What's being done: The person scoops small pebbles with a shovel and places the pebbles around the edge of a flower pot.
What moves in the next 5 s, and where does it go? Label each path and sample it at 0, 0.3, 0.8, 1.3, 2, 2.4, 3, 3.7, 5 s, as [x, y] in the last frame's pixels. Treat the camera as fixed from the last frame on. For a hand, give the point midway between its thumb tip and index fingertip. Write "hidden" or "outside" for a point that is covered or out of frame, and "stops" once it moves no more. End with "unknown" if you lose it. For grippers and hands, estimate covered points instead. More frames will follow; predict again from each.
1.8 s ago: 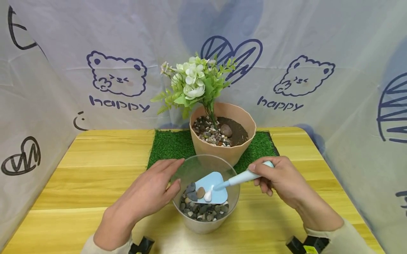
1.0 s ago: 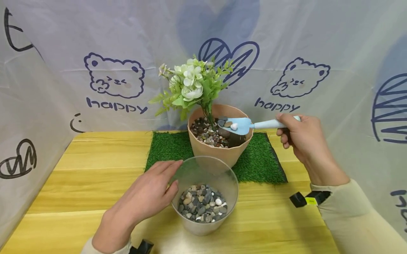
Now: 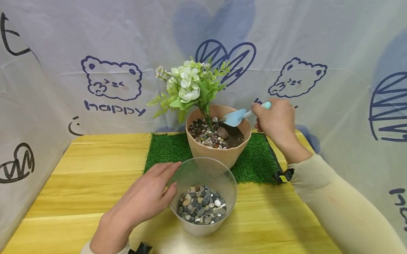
light blue plastic shovel: [244, 115] [242, 114] [244, 123] [225, 165] [209, 181] [200, 190] [213, 179] [212, 189] [213, 199]
right hand: [252, 111] [250, 113] [258, 117] [240, 156] [217, 178] [209, 188] [220, 180] [218, 183] [217, 186]

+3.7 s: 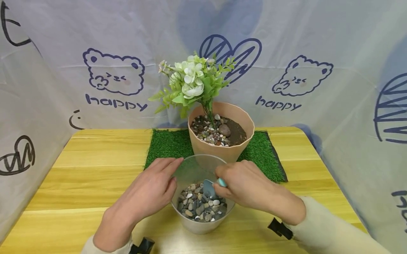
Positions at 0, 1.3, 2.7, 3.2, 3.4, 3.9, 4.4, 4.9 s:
light blue plastic shovel: [214, 187] [215, 197] [211, 195] [214, 195] [215, 194] [222, 186] [229, 176] [246, 148]
right hand: [220, 182] [219, 184] [228, 177] [234, 178] [237, 178] [244, 170] [252, 163] [269, 141]

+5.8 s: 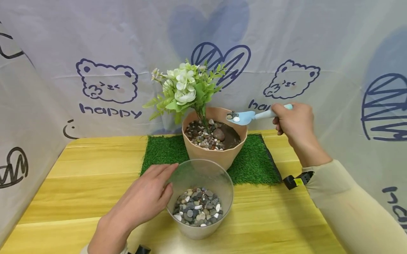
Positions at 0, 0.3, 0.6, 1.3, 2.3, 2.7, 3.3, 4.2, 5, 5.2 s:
light blue plastic shovel: [256, 116] [253, 114] [253, 113] [253, 112] [249, 112] [249, 115] [221, 160] [204, 185] [202, 196] [203, 197]
right hand: [268, 111] [265, 109] [265, 107] [264, 107] [258, 107] [262, 110] [236, 152] [211, 182] [207, 191] [207, 192]

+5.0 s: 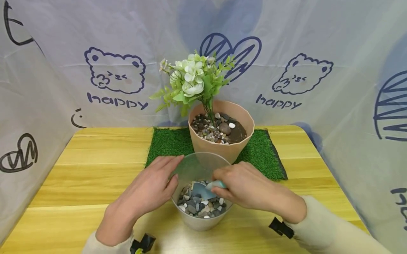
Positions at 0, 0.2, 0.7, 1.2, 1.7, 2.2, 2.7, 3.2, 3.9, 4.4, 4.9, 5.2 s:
light blue plastic shovel: [207, 189] [208, 190] [210, 192] [212, 194] [211, 194] [210, 196] [212, 197] [213, 197] [213, 194] [220, 184] [232, 170] [243, 151]
right hand: [212, 185] [212, 185] [214, 184] [217, 183] [217, 181] [218, 181] [224, 180] [230, 177] [234, 173] [241, 166] [255, 155] [266, 140]

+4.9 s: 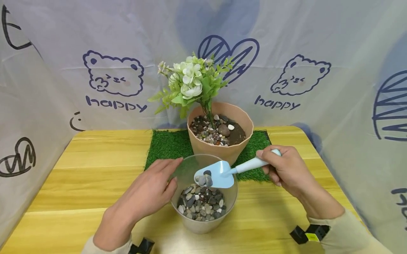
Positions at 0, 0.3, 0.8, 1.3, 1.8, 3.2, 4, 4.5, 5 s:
light blue plastic shovel: [231, 171] [242, 153] [262, 122] [264, 114] [262, 111] [255, 112] [216, 180] [213, 180] [205, 179]
right hand: [254, 156] [265, 142] [279, 115] [277, 109] [275, 106] [268, 107] [226, 168] [220, 169] [211, 172]

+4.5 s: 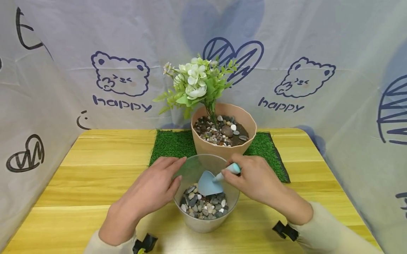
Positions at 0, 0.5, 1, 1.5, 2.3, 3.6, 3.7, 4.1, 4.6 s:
light blue plastic shovel: [216, 180] [208, 179] [207, 179] [207, 177] [207, 182] [212, 191] [211, 197] [213, 200] [213, 199]
right hand: [223, 169] [214, 171] [215, 171] [215, 172] [214, 176] [217, 180] [217, 181] [219, 183] [224, 180]

